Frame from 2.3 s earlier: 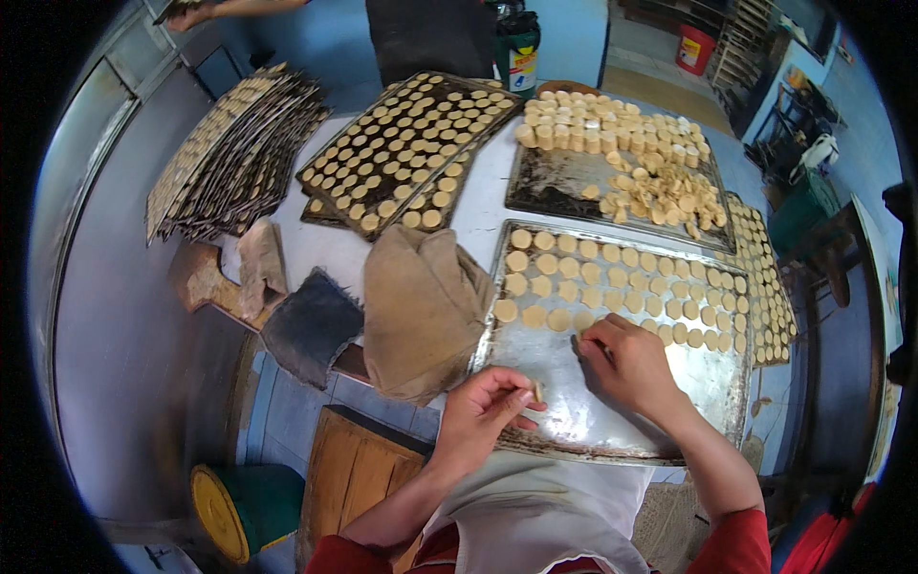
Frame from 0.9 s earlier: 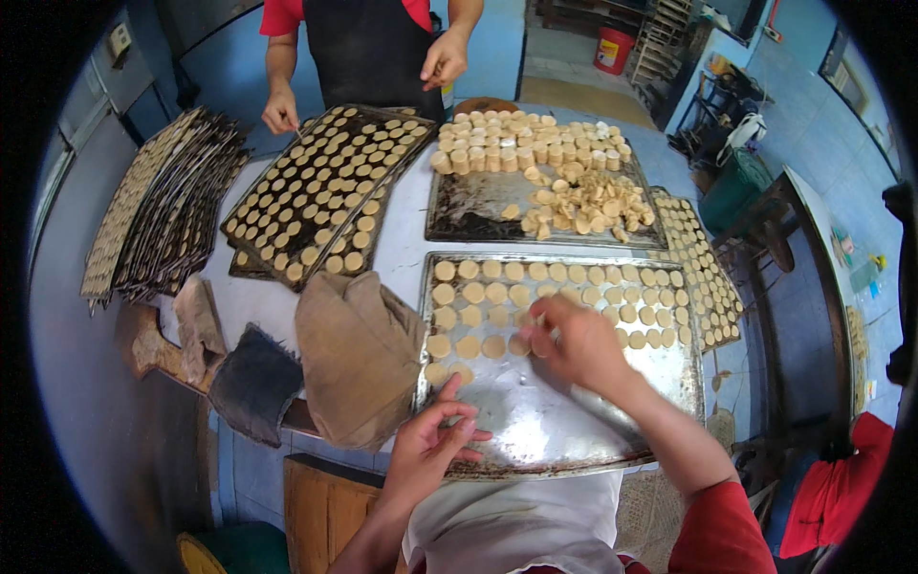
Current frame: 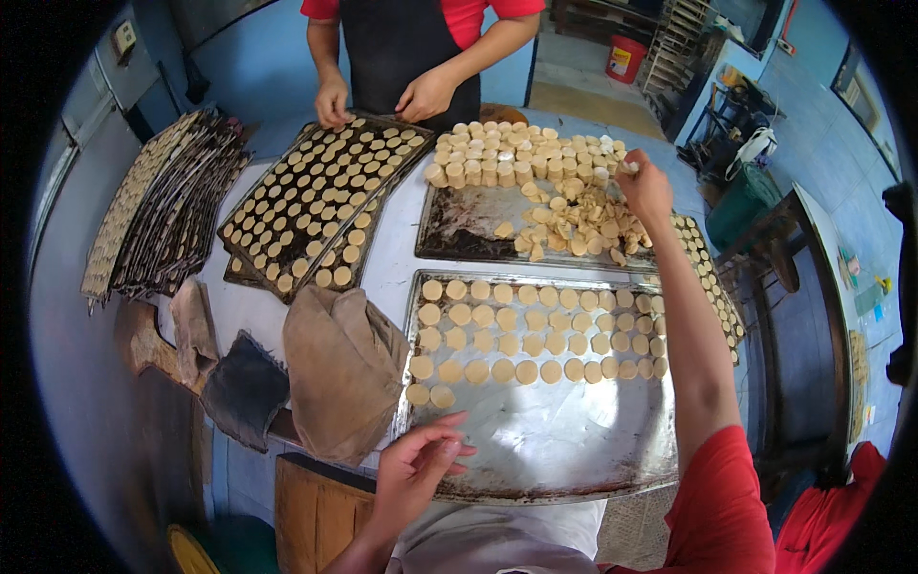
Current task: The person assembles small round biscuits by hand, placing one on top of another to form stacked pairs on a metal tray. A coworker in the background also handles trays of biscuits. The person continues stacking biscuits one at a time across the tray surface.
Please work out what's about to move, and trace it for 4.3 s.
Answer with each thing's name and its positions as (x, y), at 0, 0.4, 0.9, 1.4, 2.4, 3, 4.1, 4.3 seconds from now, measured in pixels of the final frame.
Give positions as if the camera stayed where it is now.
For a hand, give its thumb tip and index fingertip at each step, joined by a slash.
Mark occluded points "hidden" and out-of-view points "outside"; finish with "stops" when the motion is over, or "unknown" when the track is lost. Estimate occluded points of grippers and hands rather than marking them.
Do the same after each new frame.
stack of round biscuits: (627, 166) (487, 430) (441, 445) (437, 436) (463, 433) (499, 438) (515, 429) (523, 434)
left hand: (453, 446)/(460, 431) (489, 446)/(493, 413) (453, 455)/(450, 426) (446, 447)/(442, 417) (471, 445)/(470, 409) (505, 453)/(510, 416) (502, 437)/(508, 432) (512, 442)/(521, 434)
right hand: (619, 179)/(626, 163) (498, 439)/(489, 415) (464, 450)/(469, 446) (467, 431)/(479, 424) (538, 401)/(546, 396) (518, 432)/(521, 437) (552, 409)/(558, 406) (547, 428)/(557, 421)

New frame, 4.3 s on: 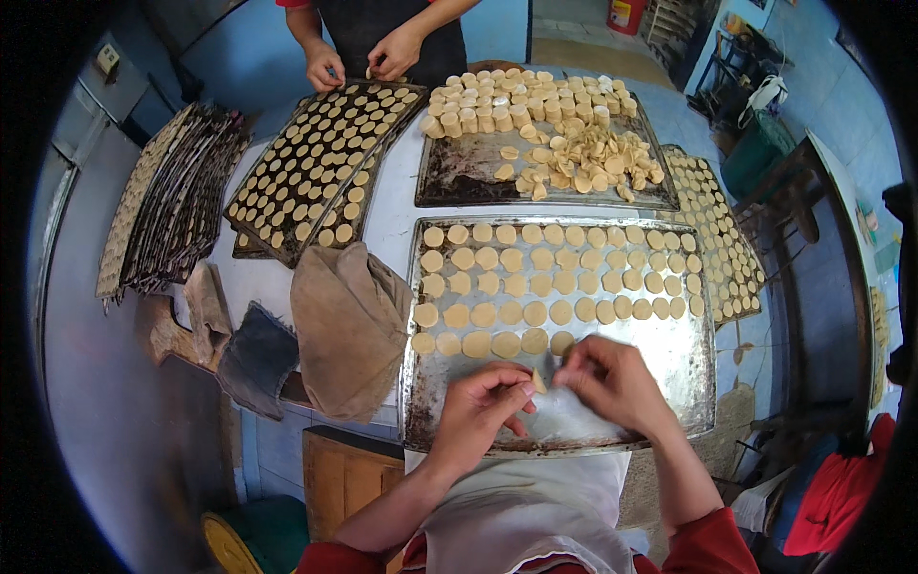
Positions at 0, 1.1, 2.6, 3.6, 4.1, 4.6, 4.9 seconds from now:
stack of round biscuits: (538, 382) (577, 375) (669, 371) hidden hidden hidden hidden
stack of round biscuits: hidden hidden hidden hidden hidden (616, 112) (638, 115)
left hand: (527, 391)/(536, 381) (580, 391)/(589, 360) (667, 381)/(665, 380) (644, 442)/(652, 410) (527, 439)/(527, 412) (493, 440)/(493, 417) (482, 439)/(482, 415)
right hand: (563, 375)/(574, 367) (598, 377)/(604, 373) (695, 342)/(698, 347) (685, 400)/(681, 393) (656, 217)/(670, 168) (614, 121)/(610, 103) (633, 122)/(637, 110)

